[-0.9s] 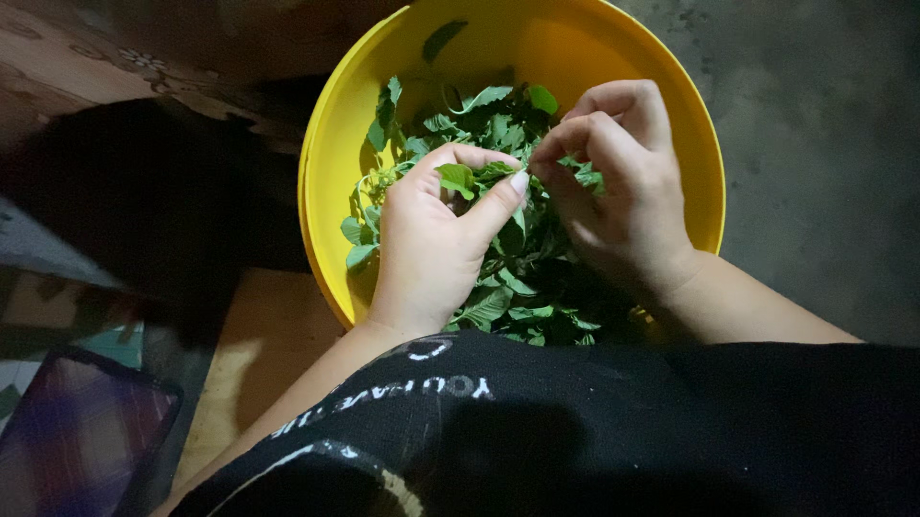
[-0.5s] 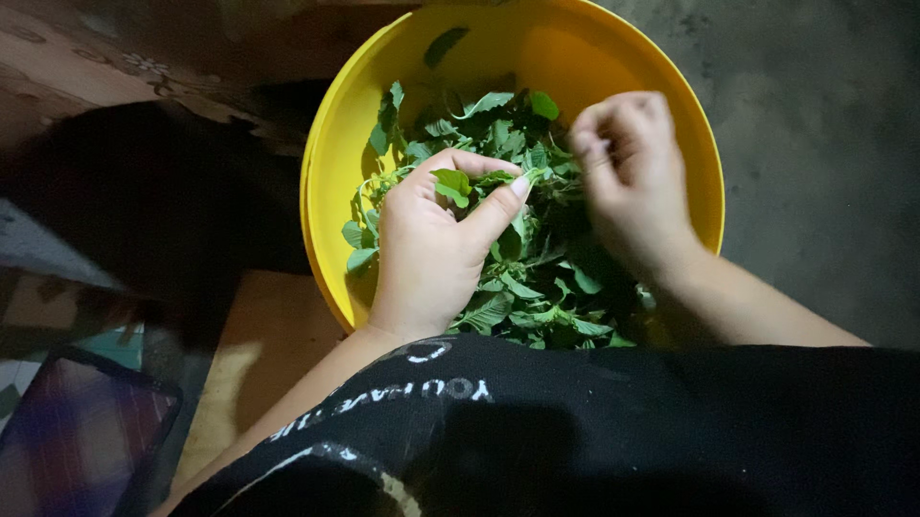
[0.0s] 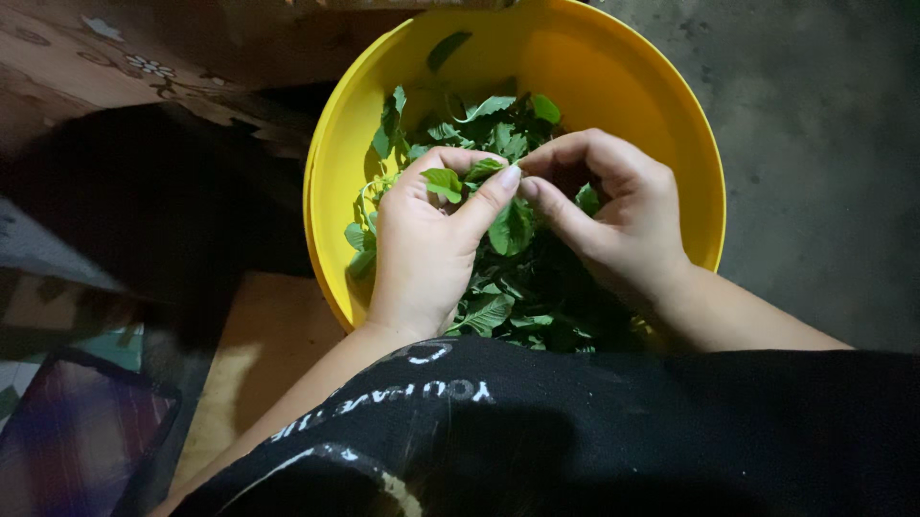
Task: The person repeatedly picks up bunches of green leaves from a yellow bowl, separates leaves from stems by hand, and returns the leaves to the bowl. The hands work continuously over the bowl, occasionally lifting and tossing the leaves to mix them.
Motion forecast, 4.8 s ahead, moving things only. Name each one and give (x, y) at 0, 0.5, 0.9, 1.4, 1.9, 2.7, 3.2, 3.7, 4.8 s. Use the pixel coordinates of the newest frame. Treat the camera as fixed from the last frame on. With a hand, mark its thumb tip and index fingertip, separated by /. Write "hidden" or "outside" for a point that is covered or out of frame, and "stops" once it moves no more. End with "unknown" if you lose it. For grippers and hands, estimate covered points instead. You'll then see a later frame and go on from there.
green leafy sprig: (479, 177) (481, 173) (482, 169) (486, 176) (487, 184) (486, 193) (491, 196) (498, 178) (505, 185)
left hand: (512, 174)/(509, 164) (515, 179)/(520, 163) (507, 166)/(514, 156) (486, 162)/(477, 138) (526, 164)/(530, 150) (501, 174)/(510, 167) (503, 174)/(497, 172) (522, 189)/(514, 174) (526, 185)/(526, 185)
right hand: (526, 184)/(530, 160) (540, 172)/(536, 164) (556, 145)/(559, 142) (535, 169)/(535, 156) (543, 169)/(539, 159) (535, 169)/(543, 149) (542, 169)/(529, 164) (538, 173)/(536, 168) (558, 183)/(556, 173)

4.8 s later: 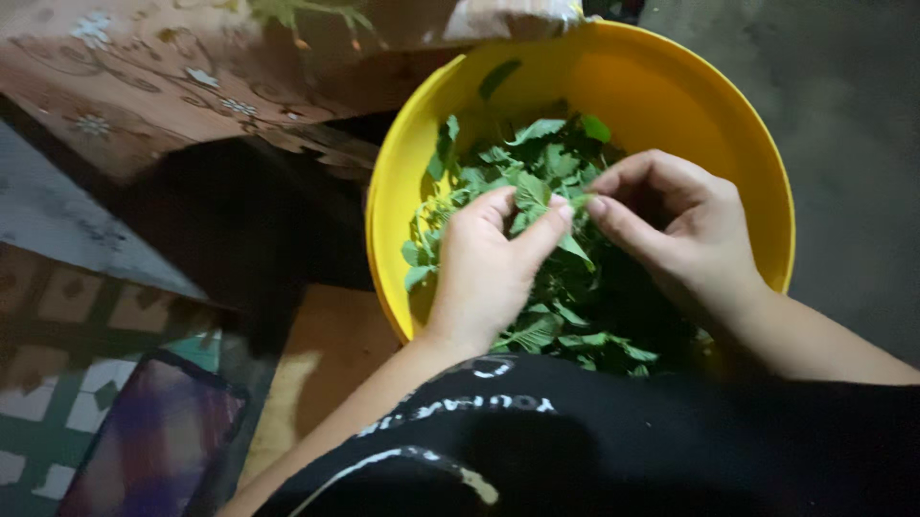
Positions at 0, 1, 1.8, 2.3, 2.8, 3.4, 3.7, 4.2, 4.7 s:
green leafy sprig: (548, 208) (558, 218) (559, 215) (563, 204) (558, 209) (553, 209) (548, 209) (502, 196) (496, 230)
left hand: (569, 209)/(568, 208) (572, 219)/(578, 208) (575, 224)/(578, 207) (583, 211)/(582, 196) (575, 208)/(583, 197) (571, 214)/(577, 202) (572, 204)/(571, 186) (532, 194)/(528, 179) (527, 227)/(524, 210)
right hand: (601, 206)/(599, 196) (591, 215)/(588, 191) (601, 192)/(601, 208) (599, 203)/(606, 177) (597, 198)/(592, 182) (598, 197)/(595, 192) (596, 207)/(596, 194) (614, 191)/(608, 166) (547, 172)/(551, 151)

